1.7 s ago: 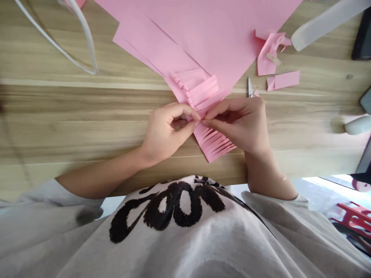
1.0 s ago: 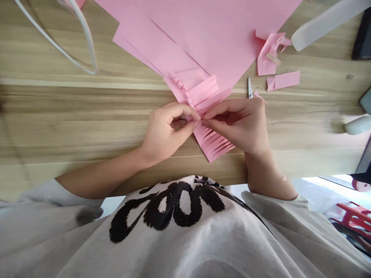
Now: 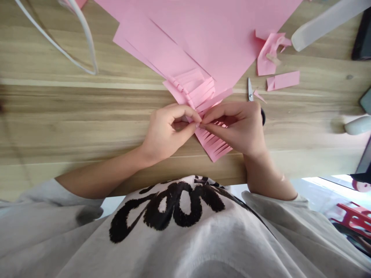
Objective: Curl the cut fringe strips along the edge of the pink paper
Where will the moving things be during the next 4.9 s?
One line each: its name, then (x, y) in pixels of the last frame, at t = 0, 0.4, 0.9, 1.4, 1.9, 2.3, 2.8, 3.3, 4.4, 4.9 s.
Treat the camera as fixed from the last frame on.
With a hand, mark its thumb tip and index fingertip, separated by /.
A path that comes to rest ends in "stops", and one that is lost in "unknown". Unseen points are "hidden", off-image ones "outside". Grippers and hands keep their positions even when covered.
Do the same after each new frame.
left hand: (198, 125)/(202, 124) (201, 128)/(205, 127) (202, 131)/(206, 131) (204, 133)/(205, 131) (199, 119)/(198, 116) (197, 121)/(199, 116) (195, 118)/(199, 114) (202, 120)/(199, 106) (199, 110)/(197, 108) (198, 107)/(196, 109)
right hand: (198, 128)/(202, 127) (195, 130)/(204, 128) (192, 135)/(209, 133) (190, 139)/(222, 132) (222, 93)/(223, 110) (239, 86)/(226, 99) (208, 108)/(221, 108) (205, 114)/(217, 111) (206, 115)/(213, 111) (215, 115)/(204, 122)

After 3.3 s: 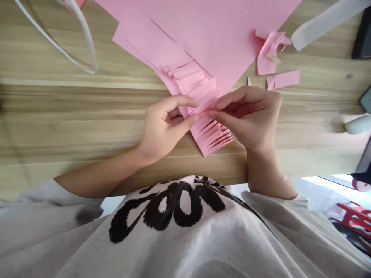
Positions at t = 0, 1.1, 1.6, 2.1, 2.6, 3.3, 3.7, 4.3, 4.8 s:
left hand: (202, 119)/(199, 106) (199, 109)/(197, 108) (198, 106)/(196, 109) (203, 112)/(195, 108) (201, 113)/(195, 107) (199, 117)/(195, 107) stops
right hand: (205, 113)/(217, 110) (206, 114)/(213, 110) (215, 114)/(204, 121) (207, 132)/(206, 119) (205, 130)/(210, 119) (206, 124)/(210, 113) (208, 118)/(211, 112) (209, 116)/(212, 111) (210, 113)/(212, 107)

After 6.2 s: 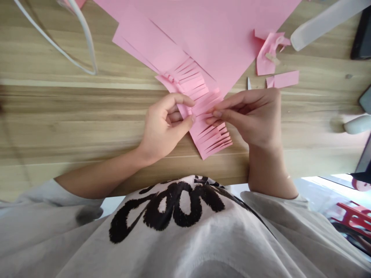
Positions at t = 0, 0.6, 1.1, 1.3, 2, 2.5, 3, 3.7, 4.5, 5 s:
right hand: (212, 113)/(215, 109) (209, 117)/(215, 112) (211, 113)/(216, 108) (210, 115)/(215, 109) (211, 118)/(212, 112) (208, 127)/(213, 122) (206, 123)/(214, 110) (212, 117)/(212, 110) (208, 129)/(209, 122) (209, 125)/(211, 117)

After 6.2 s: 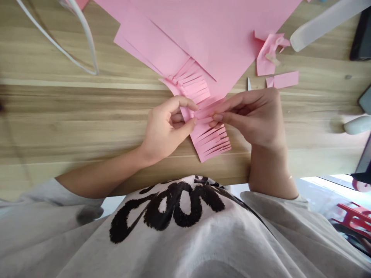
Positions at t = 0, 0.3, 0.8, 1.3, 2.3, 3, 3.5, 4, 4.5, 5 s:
right hand: (212, 117)/(216, 111) (211, 116)/(215, 112) (211, 122)/(217, 114) (209, 128)/(215, 118) (206, 126)/(210, 120) (211, 118)/(214, 113) (208, 120)/(212, 115) (207, 121)/(212, 118) (202, 124)/(213, 120) (203, 122)/(212, 118)

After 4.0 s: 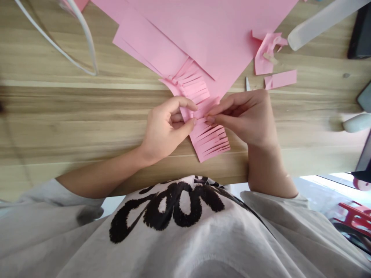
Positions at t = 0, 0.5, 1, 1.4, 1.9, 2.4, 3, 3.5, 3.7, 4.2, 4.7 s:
right hand: (206, 121)/(211, 117) (200, 123)/(211, 119) (201, 121)/(210, 117) (207, 118)/(208, 113) (206, 119)/(208, 115) (205, 121)/(209, 119) (206, 121)/(207, 118) (203, 122)/(208, 120) (206, 120)/(208, 117) (206, 121)/(209, 119) (199, 125)/(208, 121)

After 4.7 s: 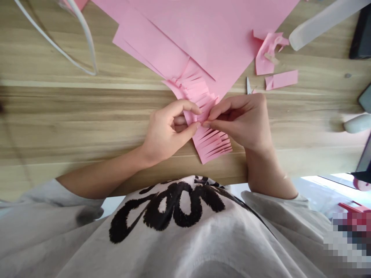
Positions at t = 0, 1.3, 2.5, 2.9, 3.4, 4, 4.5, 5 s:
right hand: (200, 125)/(209, 121) (203, 125)/(205, 120) (202, 124)/(204, 122) (203, 124)/(202, 122) (201, 125)/(204, 123) (203, 124)/(201, 122) (204, 125)/(204, 126) (207, 123)/(203, 120)

